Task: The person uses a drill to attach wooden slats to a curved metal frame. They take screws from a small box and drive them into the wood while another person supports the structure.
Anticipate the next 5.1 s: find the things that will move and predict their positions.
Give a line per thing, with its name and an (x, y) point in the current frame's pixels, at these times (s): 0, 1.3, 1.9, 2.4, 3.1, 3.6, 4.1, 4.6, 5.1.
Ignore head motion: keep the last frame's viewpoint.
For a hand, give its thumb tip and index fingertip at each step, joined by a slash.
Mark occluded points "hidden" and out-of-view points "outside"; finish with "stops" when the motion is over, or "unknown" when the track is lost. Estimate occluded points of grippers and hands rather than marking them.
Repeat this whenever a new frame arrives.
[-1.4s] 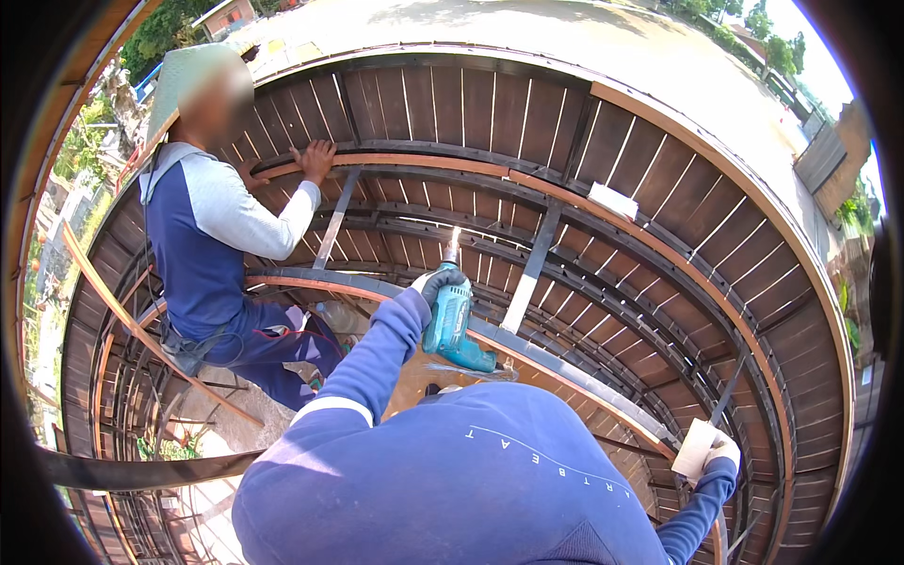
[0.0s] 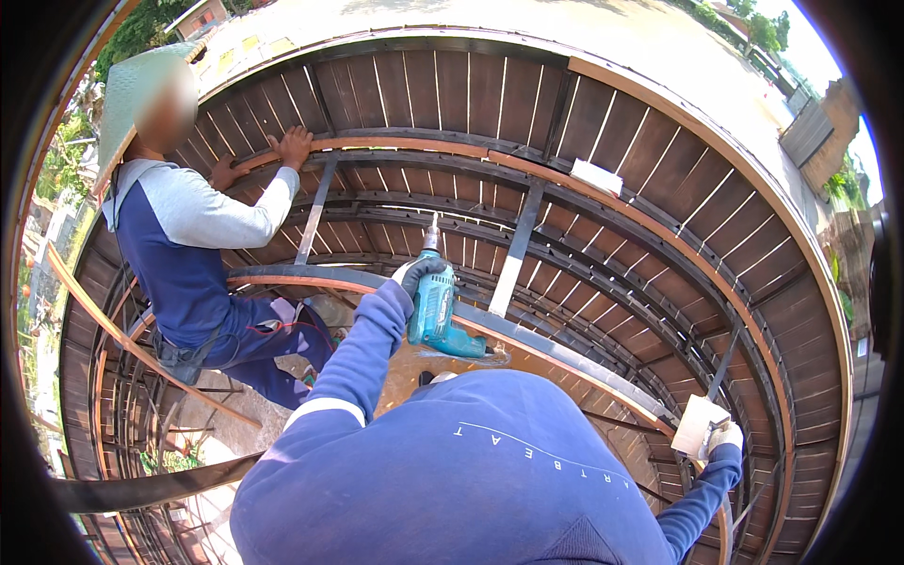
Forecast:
teal electric drill: (432, 301) (418, 304) (471, 348) (464, 349) (457, 322) (450, 267) (367, 235) (343, 216) (352, 218)
small metal screw: hidden hidden (544, 291) (534, 294) (506, 220) (464, 159) (365, 161) (346, 154) (359, 154)
left hand: (440, 266)/(447, 266) (423, 264)/(434, 264) (488, 370)/(500, 336) (483, 367)/(490, 340) (482, 318)/(490, 290) (458, 228)/(478, 227) (365, 201)/(386, 202) (347, 187)/(356, 192) (357, 190)/(365, 195)
right hand: (718, 429)/(717, 428) (718, 423)/(718, 414) (577, 296)/(564, 280) (560, 294)/(547, 281) (525, 317)/(540, 262) (463, 336)/(483, 264) (388, 275)/(390, 233) (359, 250)/(362, 219) (366, 248)/(370, 217)

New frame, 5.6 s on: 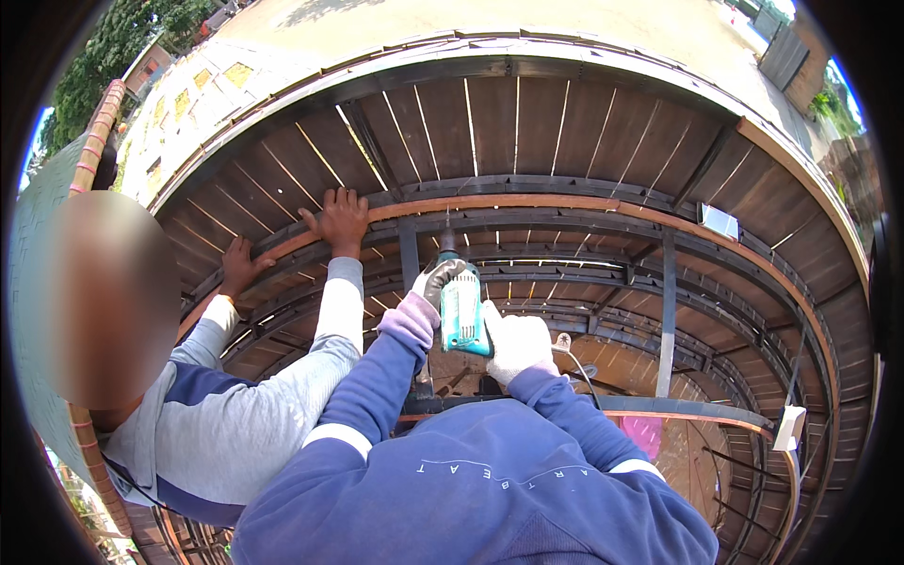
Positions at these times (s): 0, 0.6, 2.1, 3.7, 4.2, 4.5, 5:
left hand: (455, 263)/(463, 265) (452, 271)/(469, 277) (456, 268)/(468, 273) (450, 273)/(466, 278) (452, 272)/(468, 277) (452, 270)/(467, 273) (470, 286)/(488, 286)
right hand: (496, 352)/(493, 306) (492, 359)/(496, 316) (487, 354)/(489, 327) (486, 343)/(488, 325) (488, 344)/(489, 327) (488, 342)/(490, 325) (500, 354)/(503, 335)

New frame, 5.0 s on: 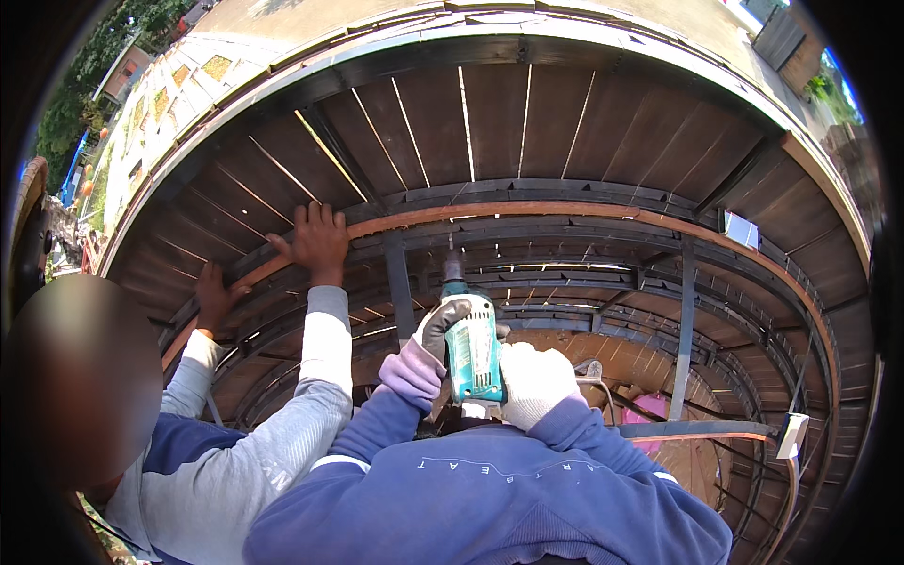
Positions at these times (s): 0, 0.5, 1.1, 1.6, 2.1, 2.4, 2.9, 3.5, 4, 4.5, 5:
teal electric drill: (472, 346) (528, 416) (613, 465) (605, 487) (632, 483) (672, 482) (675, 490) (659, 482) (632, 396) (607, 330) (600, 323)
small metal screw: hidden hidden hidden hidden hidden hidden (745, 456) (725, 435) (639, 282) (609, 227) (598, 220)
left hand: (469, 313)/(488, 308) (532, 377)/(546, 346) (618, 449)/(616, 414) (613, 474)/(605, 442) (651, 475)/(644, 436) (687, 489)/(687, 451) (687, 502)/(691, 468) (675, 490)/(674, 455) (633, 349)/(641, 337) (611, 287)/(612, 287) (596, 281)/(600, 281)
right hand: (505, 388)/(507, 367) (652, 451)/(664, 429) (786, 422)/(787, 415) (789, 410)/(788, 402) (812, 419)/(812, 418) (807, 421)/(806, 414) (761, 449)/(756, 441) (737, 434)/(737, 410) (647, 446)/(666, 394) (631, 376)/(637, 340) (629, 369)/(633, 330)

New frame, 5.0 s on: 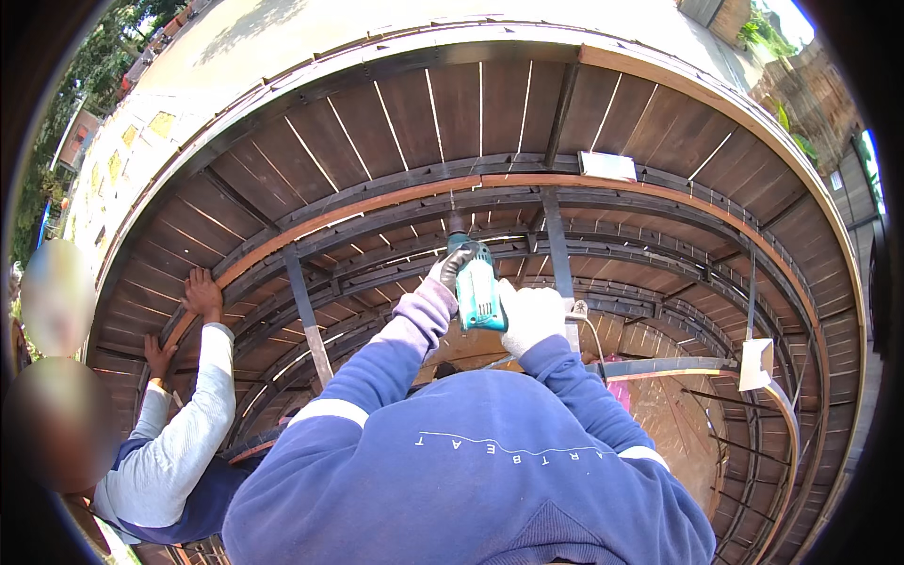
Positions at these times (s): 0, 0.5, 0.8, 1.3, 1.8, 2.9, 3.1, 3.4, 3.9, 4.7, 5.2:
teal electric drill: (476, 287) (477, 286) (474, 286) (478, 290) (474, 284) (473, 277) (471, 278) (484, 310) (525, 370) (535, 385) (533, 385)
left hand: (467, 251)/(476, 251) (468, 252)/(477, 251) (466, 254)/(474, 252) (468, 253)/(477, 253) (468, 244)/(476, 248) (466, 239)/(474, 243) (463, 243)/(473, 245) (481, 258)/(492, 261) (519, 323)/(519, 317) (514, 347)/(520, 344) (515, 341)/(528, 339)
right hand: (513, 323)/(507, 286) (514, 324)/(507, 287) (511, 324)/(505, 286) (508, 324)/(507, 304) (503, 319)/(505, 303) (503, 315)/(502, 293) (494, 314)/(499, 294) (519, 354)/(520, 323) (761, 356)/(763, 350) (752, 348)/(750, 344) (766, 353)/(763, 347)

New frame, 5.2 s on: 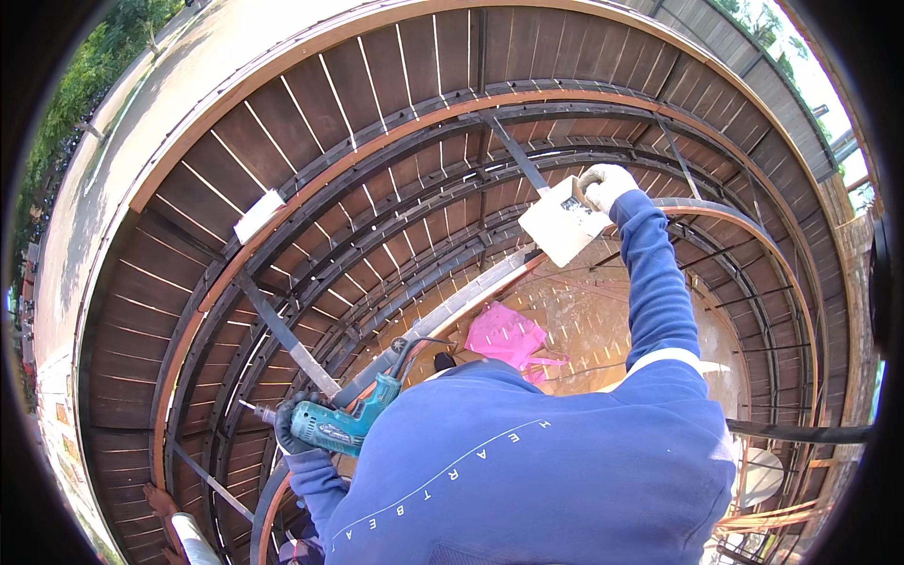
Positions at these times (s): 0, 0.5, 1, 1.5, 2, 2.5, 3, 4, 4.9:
teal electric drill: (328, 428) (333, 430) (347, 407) (350, 416) (340, 411) (309, 352) (280, 338) stops
small metal screw: hidden hidden (312, 362) (310, 380) (292, 331) (228, 299) (224, 291) stops
left hand: (280, 409)/(293, 398) (288, 410)/(297, 400) (364, 395)/(357, 383) (363, 401)/(355, 388) (342, 384)/(338, 373) (267, 315)/(272, 315) (249, 301)/(261, 301) (255, 299)/(265, 302) (287, 330)/(279, 331)
right hand: (588, 192)/(580, 189) (569, 186)/(557, 173) (325, 343)/(281, 316) (315, 361)/(279, 344) (327, 355)/(286, 314) (360, 360)/(322, 331) (321, 350)/(295, 321) (313, 354)/(295, 326) (312, 356)/(307, 340)

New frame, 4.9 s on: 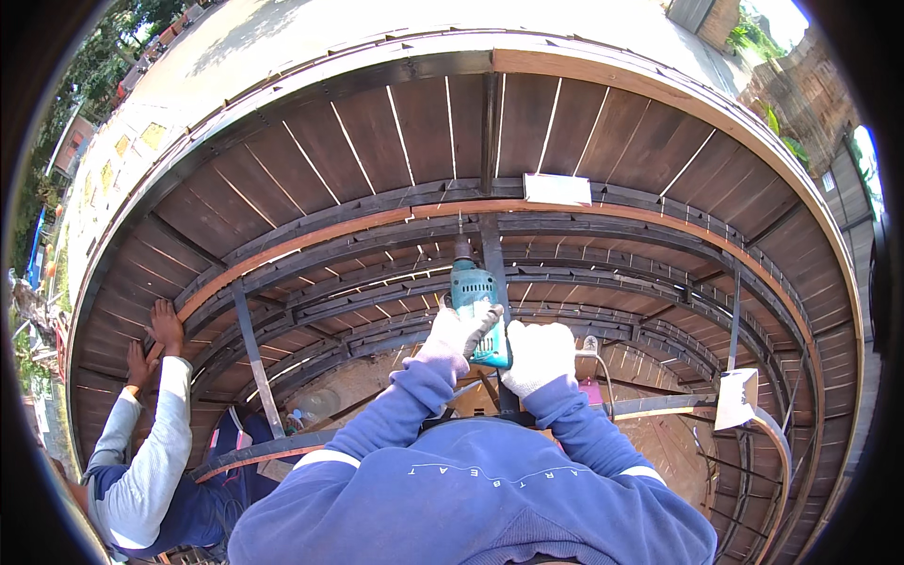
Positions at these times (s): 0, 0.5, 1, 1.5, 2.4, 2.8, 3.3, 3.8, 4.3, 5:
teal electric drill: (477, 311) (479, 305) (476, 302) (480, 306) (526, 362) (530, 356) (533, 355) (529, 360) (525, 361) (521, 364)
small flat white box: (557, 189) (557, 189) (557, 189) (557, 189) (557, 189) (557, 189) (557, 189) (554, 188) (551, 188) (641, 193)
thin wood scrap: hidden hidden hidden hidden hidden hidden hidden (537, 194) (586, 350) hidden
left hand: (497, 312)/(476, 299) (496, 305)/(472, 289) (492, 302)/(475, 285) (495, 314)/(480, 295) (536, 333)/(530, 332) (539, 333)/(524, 323) (546, 333)/(527, 319) (539, 332)/(531, 323) (535, 332)/(525, 317) (528, 333)/(519, 320)
right hand: (510, 360)/(519, 343) (513, 345)/(518, 334) (513, 344)/(516, 329) (513, 359)/(518, 323) (575, 289)/(569, 267) (455, 207)/(449, 199) (449, 207)/(446, 199) (540, 200)/(529, 180) (570, 203)/(554, 168) (658, 206)/(657, 187)

